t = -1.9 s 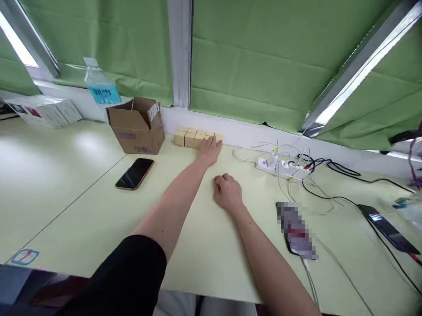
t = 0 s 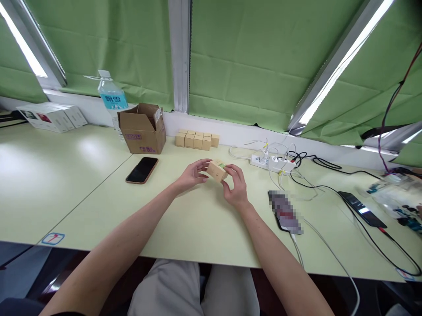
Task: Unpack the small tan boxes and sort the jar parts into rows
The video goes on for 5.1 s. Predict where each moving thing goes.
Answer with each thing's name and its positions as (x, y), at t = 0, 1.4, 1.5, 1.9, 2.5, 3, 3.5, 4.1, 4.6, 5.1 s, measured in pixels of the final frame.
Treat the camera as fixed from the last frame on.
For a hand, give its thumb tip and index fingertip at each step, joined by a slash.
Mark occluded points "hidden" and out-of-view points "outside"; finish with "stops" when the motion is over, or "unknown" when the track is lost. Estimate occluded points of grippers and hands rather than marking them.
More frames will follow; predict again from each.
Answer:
small tan box with green label: (217, 170) (217, 176) (217, 176) (219, 178) (220, 176) (225, 173) (223, 175) (218, 177) (229, 170) (235, 164)
green jar shell: hidden hidden hidden hidden hidden (221, 170) (218, 173) (211, 167) (205, 163) (218, 189)
clear jar cover with yellow spot: hidden hidden hidden hidden hidden hidden hidden hidden (209, 164) (217, 195)
left hand: (210, 179)/(212, 161) (214, 175)/(215, 164) (215, 176)/(215, 166) (214, 179)/(215, 166) (202, 171)/(213, 162) (209, 168)/(209, 175) (211, 173)/(212, 164) (212, 173)/(210, 175) (199, 155)/(195, 162) (217, 187)/(216, 189)
right hand: (222, 180)/(223, 167) (221, 180)/(220, 170) (218, 182)/(219, 169) (216, 187)/(218, 173) (217, 183)/(220, 170) (221, 179)/(223, 167) (218, 181)/(222, 168) (215, 184)/(218, 168) (225, 177)/(231, 165) (238, 167)/(238, 164)

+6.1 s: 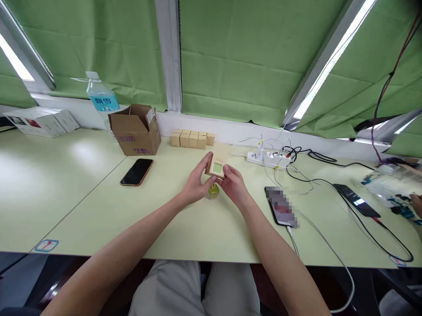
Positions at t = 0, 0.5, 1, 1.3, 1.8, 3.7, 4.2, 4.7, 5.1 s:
small tan box with green label: (218, 164) (215, 164) (216, 163) (217, 161) (218, 162) (173, 153) (175, 157) stops
left hand: (216, 176)/(212, 152) (215, 172)/(211, 154) (214, 182)/(211, 157) (217, 173)/(211, 156) (206, 170)/(211, 173) (172, 154)/(168, 152) (174, 161)/(166, 155) (199, 165)/(195, 158) (213, 192)/(211, 182)
right hand: (224, 165)/(215, 162) (219, 169)/(219, 161) (221, 165)/(221, 163) (223, 164)/(222, 164) (225, 163)/(221, 162) (215, 175)/(218, 170) (218, 176)/(218, 172) (220, 176)/(218, 175) (212, 182)/(210, 179)

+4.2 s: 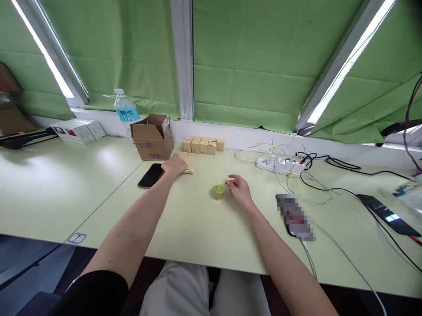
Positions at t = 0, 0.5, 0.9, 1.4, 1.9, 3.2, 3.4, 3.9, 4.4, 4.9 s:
green jar shell: (219, 190) (219, 190) (219, 189) (226, 180) (226, 182) (206, 168) (211, 171) (219, 177) stops
clear jar cover with yellow spot: (218, 195) (218, 195) (219, 194) (222, 190) (223, 195) (251, 173) stops
left hand: (186, 166)/(179, 160) (209, 170)/(205, 163) (222, 197)/(220, 188) (223, 196)/(223, 187) (226, 184)/(225, 173) (206, 168)/(205, 164) (209, 171)/(207, 168) (216, 173)/(212, 181) (222, 177)/(217, 185) (222, 182)/(221, 172)
right hand: (228, 181)/(228, 177) (230, 181)/(227, 180) (222, 187)/(220, 184) (229, 175)/(229, 179) (230, 175)/(232, 179) (250, 177)/(252, 166) (239, 179)/(238, 166) (222, 185)/(215, 178) (225, 185)/(223, 172) (225, 183)/(225, 173)

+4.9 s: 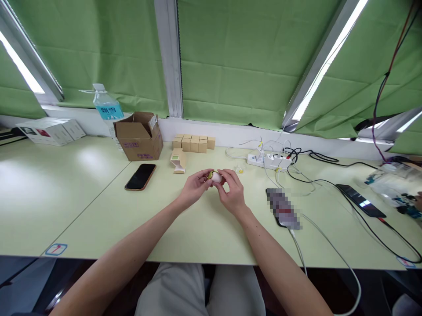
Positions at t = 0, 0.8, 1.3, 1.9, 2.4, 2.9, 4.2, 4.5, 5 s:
green jar shell: (211, 176) (208, 175) (208, 176) (208, 177) (207, 175) (209, 176) (203, 172) (203, 171) (209, 177)
pale pink inner jar cup: (216, 177) (212, 179) (211, 178) (214, 177) (211, 175) (213, 175) (228, 166) stops
left hand: (213, 179)/(213, 170) (209, 177)/(213, 177) (206, 175)/(212, 183) (212, 181)/(213, 174) (210, 181)/(212, 173) (209, 181)/(213, 177) (204, 177)/(203, 167) (204, 177)/(203, 166) (209, 183)/(212, 172)
right hand: (217, 181)/(216, 171) (214, 182)/(208, 174) (213, 182)/(207, 175) (215, 179)/(213, 173) (214, 178)/(212, 172) (216, 177)/(214, 172) (230, 170)/(228, 163) (232, 168)/(230, 163) (216, 178)/(209, 176)

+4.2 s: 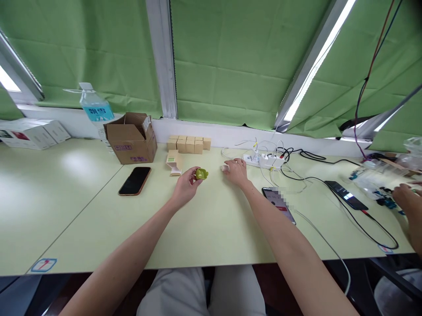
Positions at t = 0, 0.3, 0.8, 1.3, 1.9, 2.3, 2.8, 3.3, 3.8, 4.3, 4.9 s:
green jar shell: (201, 174) (201, 174) (208, 180) (211, 182) (218, 178) (214, 180) (214, 182) (214, 179) (211, 183) (201, 177) (193, 175)
left hand: (202, 179)/(201, 169) (202, 179)/(201, 169) (207, 185)/(210, 174) (213, 189)/(214, 176) (208, 175)/(206, 184) (210, 177)/(203, 189) (212, 177)/(203, 188) (207, 173)/(213, 179) (208, 177)/(214, 184) (197, 170)/(202, 177) (189, 171)/(195, 172)
right hand: (227, 171)/(225, 164) (229, 169)/(227, 164) (214, 180)/(207, 178) (217, 183)/(211, 182) (216, 186)/(218, 172) (211, 189)/(213, 174) (210, 190)/(212, 176) (212, 184)/(215, 171) (217, 182)/(211, 183) (225, 171)/(222, 172) (221, 170)/(217, 169)

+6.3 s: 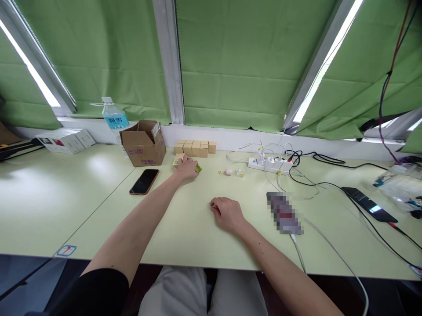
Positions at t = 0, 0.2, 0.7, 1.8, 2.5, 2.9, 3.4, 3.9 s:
small tan box: (212, 147) (212, 147) (212, 147) (212, 147) (212, 147) (211, 147) (213, 146) (211, 193)
left hand: (197, 174)/(197, 168) (196, 174)/(195, 169) (196, 174)/(195, 166) (191, 200)/(199, 196) (193, 201)/(200, 195) (194, 200)/(200, 195) (194, 197)/(199, 192) (200, 186)/(206, 176)
right hand: (215, 208)/(212, 208) (215, 208)/(212, 208) (215, 208)/(212, 208) (217, 183)/(213, 183) (215, 154)/(213, 146) (213, 151)/(212, 145) (216, 151)/(216, 141) (213, 201)/(213, 180)

